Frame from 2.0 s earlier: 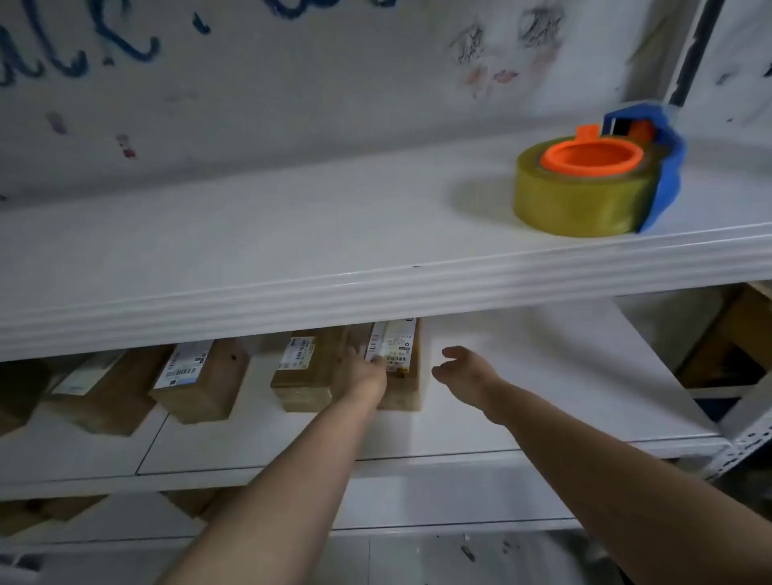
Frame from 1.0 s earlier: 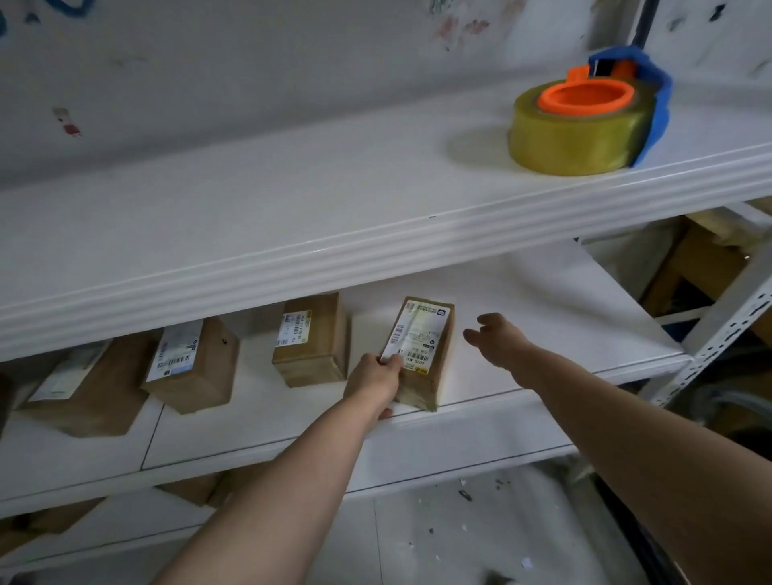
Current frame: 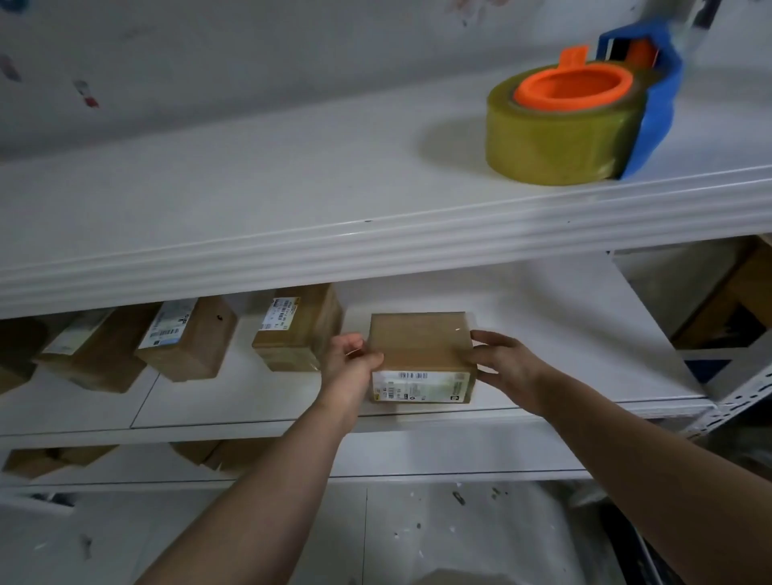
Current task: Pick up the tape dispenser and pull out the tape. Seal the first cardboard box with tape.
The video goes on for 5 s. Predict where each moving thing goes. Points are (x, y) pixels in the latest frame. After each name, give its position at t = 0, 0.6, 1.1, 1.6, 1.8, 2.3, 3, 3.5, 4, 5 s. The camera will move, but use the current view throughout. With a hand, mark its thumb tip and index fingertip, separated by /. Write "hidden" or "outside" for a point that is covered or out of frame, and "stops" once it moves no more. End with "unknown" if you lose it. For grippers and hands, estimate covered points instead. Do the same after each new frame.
blue and orange tape dispenser: (580, 112) (580, 112) (580, 112) (580, 112) (580, 112) (617, 109) (516, 157) (261, 468) (267, 522) (328, 373)
left hand: (380, 359)/(368, 343) (372, 366)/(371, 350) (394, 351)/(388, 330) (386, 327)/(391, 313) (425, 301)/(440, 299) (679, 38)/(605, 44) (516, 206)/(506, 65) outside/(215, 455) outside/(232, 528) (329, 411)/(325, 345)
right hand: (462, 360)/(462, 339) (446, 359)/(437, 332) (445, 327)/(437, 311) (495, 329)/(460, 302) (504, 329)/(469, 306) (687, 289)/(647, 254) (584, 327)/(577, 296) (401, 529)/(400, 445) (402, 499)/(402, 483) (442, 298)/(443, 297)

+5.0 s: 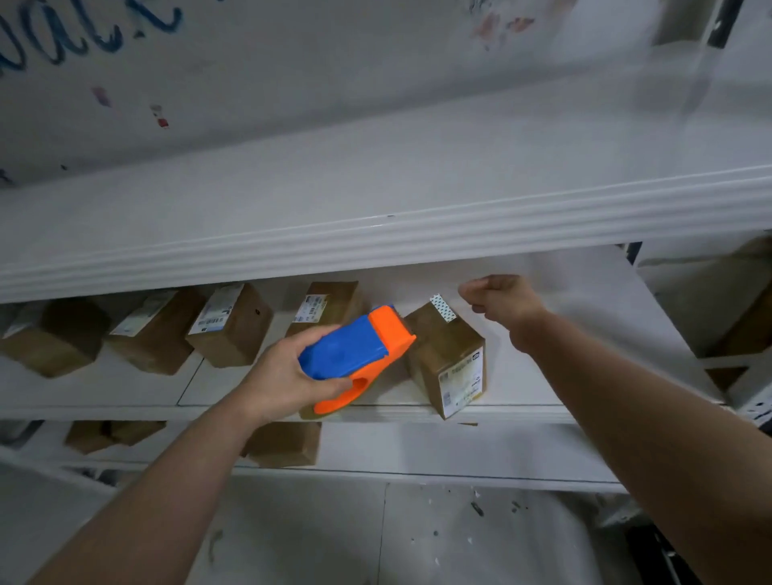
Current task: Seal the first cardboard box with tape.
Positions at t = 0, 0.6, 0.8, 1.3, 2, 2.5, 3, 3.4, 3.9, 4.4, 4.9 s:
cardboard box with large shipping label: (445, 356) (445, 356) (445, 356) (445, 356) (445, 356) (445, 354) (445, 352) (446, 353) (442, 362) (437, 387) (462, 401)
blue and orange tape dispenser: (352, 358) (346, 360) (347, 373) (349, 364) (353, 367) (356, 367) (358, 368) (362, 368) (361, 369) (404, 351) (451, 355)
left hand: (352, 384)/(351, 329) (346, 384)/(348, 332) (341, 396)/(352, 339) (346, 384)/(353, 330) (348, 384)/(359, 337) (354, 387)/(365, 338) (361, 386)/(366, 338) (358, 389)/(366, 341) (358, 390)/(364, 342) (392, 371)/(402, 310) (424, 367)/(451, 297)
right hand: (458, 293)/(459, 293) (456, 290)/(457, 287) (466, 289)/(463, 282) (463, 286)/(462, 283) (462, 291)/(463, 290) (449, 321)/(454, 328) (447, 306)/(434, 319) (451, 312)/(443, 326) (420, 368)/(406, 319) (462, 412)/(449, 322) (490, 417)/(494, 311)

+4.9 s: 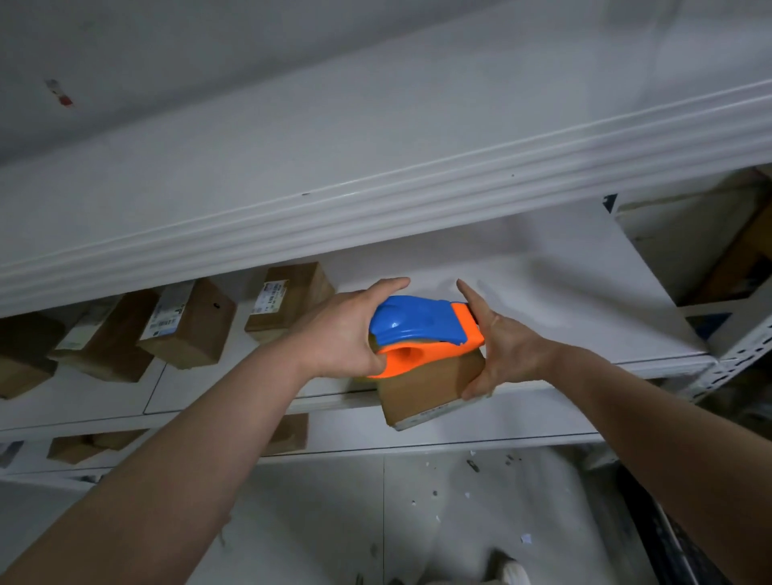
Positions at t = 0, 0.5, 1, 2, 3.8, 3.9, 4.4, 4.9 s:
cardboard box with large shipping label: (432, 384) (428, 366) (425, 370) (417, 364) (417, 385) stops
blue and orange tape dispenser: (420, 334) (250, 380) (311, 385) (279, 389) (214, 460) (222, 463) (252, 454) (307, 430)
left hand: (385, 356)/(408, 275) (219, 418)/(242, 340) (289, 410)/(305, 345) (252, 418)/(270, 349) (180, 528)/(196, 429) (194, 518)/(206, 429) (226, 496)/(239, 428) (295, 452)/(294, 401)
right hand: (463, 397)/(461, 283) (459, 389)/(452, 289) (458, 384)/(434, 311) (442, 395)/(435, 291) (454, 409)/(434, 315) stops

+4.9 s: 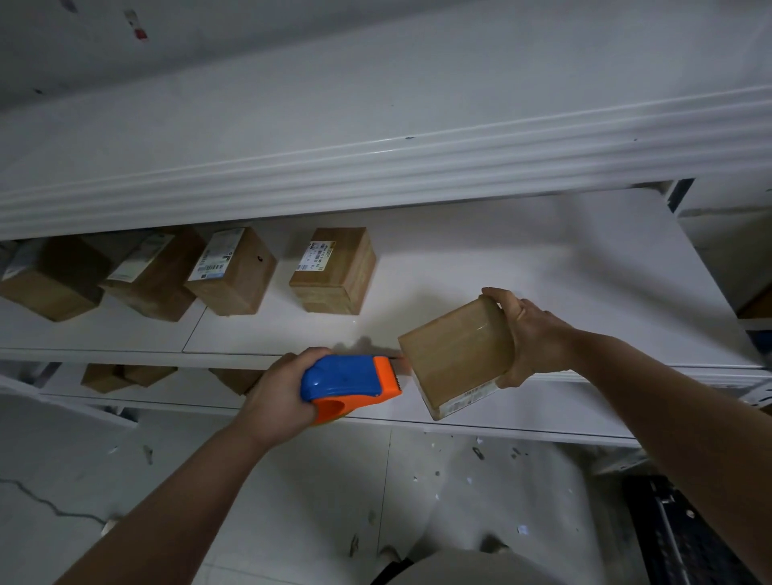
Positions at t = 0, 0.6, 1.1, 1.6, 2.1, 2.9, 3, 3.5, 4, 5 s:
cardboard box with large shipping label: (458, 356) (453, 358) (439, 327) (499, 339) (491, 331) (499, 342) (500, 342) (493, 337) (513, 335) (500, 324)
blue and orange tape dispenser: (347, 385) (370, 376) (344, 343) (412, 300) (396, 326) (384, 315) (369, 319) (401, 330) (400, 333) (388, 297)
left hand: (334, 404)/(337, 356) (343, 389)/(355, 339) (315, 373)/(325, 311) (373, 326)/(397, 261) (364, 355)/(383, 295) (340, 330)/(382, 280) (327, 338)/(365, 287) (367, 340)/(388, 290) (365, 346)/(385, 294) (342, 311)/(377, 253)
right hand: (496, 390)/(480, 291) (474, 391)/(442, 313) (451, 380)/(432, 262) (488, 360)/(462, 236) (489, 355)/(456, 260) (538, 376)/(520, 289) (536, 374)/(515, 291) (480, 385)/(478, 287) (472, 378)/(462, 295) (502, 358)/(504, 246)

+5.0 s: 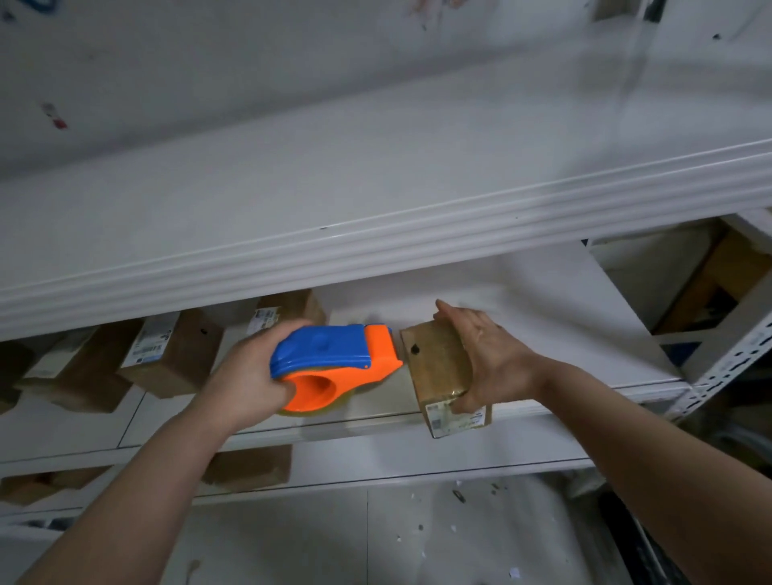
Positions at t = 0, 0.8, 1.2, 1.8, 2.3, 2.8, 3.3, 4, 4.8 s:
cardboard box with large shipping label: (445, 376) (460, 388) (442, 397) (456, 392) (447, 393) (474, 386) (476, 385) (478, 387) (480, 375)
blue and orange tape dispenser: (333, 364) (353, 377) (417, 361) (320, 381) (350, 397) (326, 401) (354, 399) (374, 346) (357, 360)
left hand: (287, 386)/(318, 323) (317, 398)/(335, 338) (375, 375)/(394, 313) (269, 399)/(308, 339) (308, 404)/(332, 354) (289, 428)/(309, 354) (312, 395)/(348, 345) (369, 373)/(359, 331) (436, 361)/(423, 340)
right hand: (451, 410)/(439, 299) (444, 406)/(404, 324) (467, 424)/(466, 321) (501, 431)/(484, 336) (459, 454)/(446, 341) (447, 432)/(422, 338) (450, 429)/(426, 340) (444, 433)/(435, 335) (491, 369)/(524, 342)

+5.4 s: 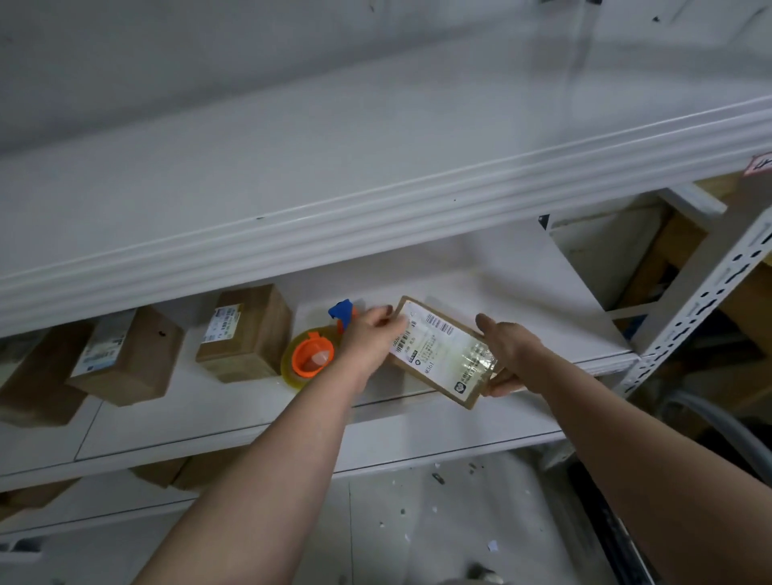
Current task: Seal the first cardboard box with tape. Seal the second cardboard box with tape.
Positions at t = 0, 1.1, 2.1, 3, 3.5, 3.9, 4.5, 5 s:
cardboard box with large shipping label: (440, 351) (480, 311) stops
blue and orange tape dispenser: (316, 351) (309, 355) (311, 339) (311, 339) (311, 339) (311, 339) (311, 339) (339, 324)
cardboard box with small label: (244, 333) (233, 326) (227, 381) (208, 385) (214, 389) (238, 381) (228, 369) (227, 356)
left hand: (407, 311)/(403, 318) (248, 353)/(251, 336) (197, 413)/(196, 354) (164, 383)/(174, 374) (165, 375)/(170, 347) (201, 416)/(199, 391) (186, 365)/(192, 350) (352, 337)/(348, 327)
right hand: (479, 321)/(477, 352) (325, 391)/(307, 360) (278, 393)/(269, 361) (230, 371)/(228, 366) (234, 354)/(250, 348) (229, 353)/(256, 347) (230, 347)/(239, 342) (384, 364)/(373, 351)

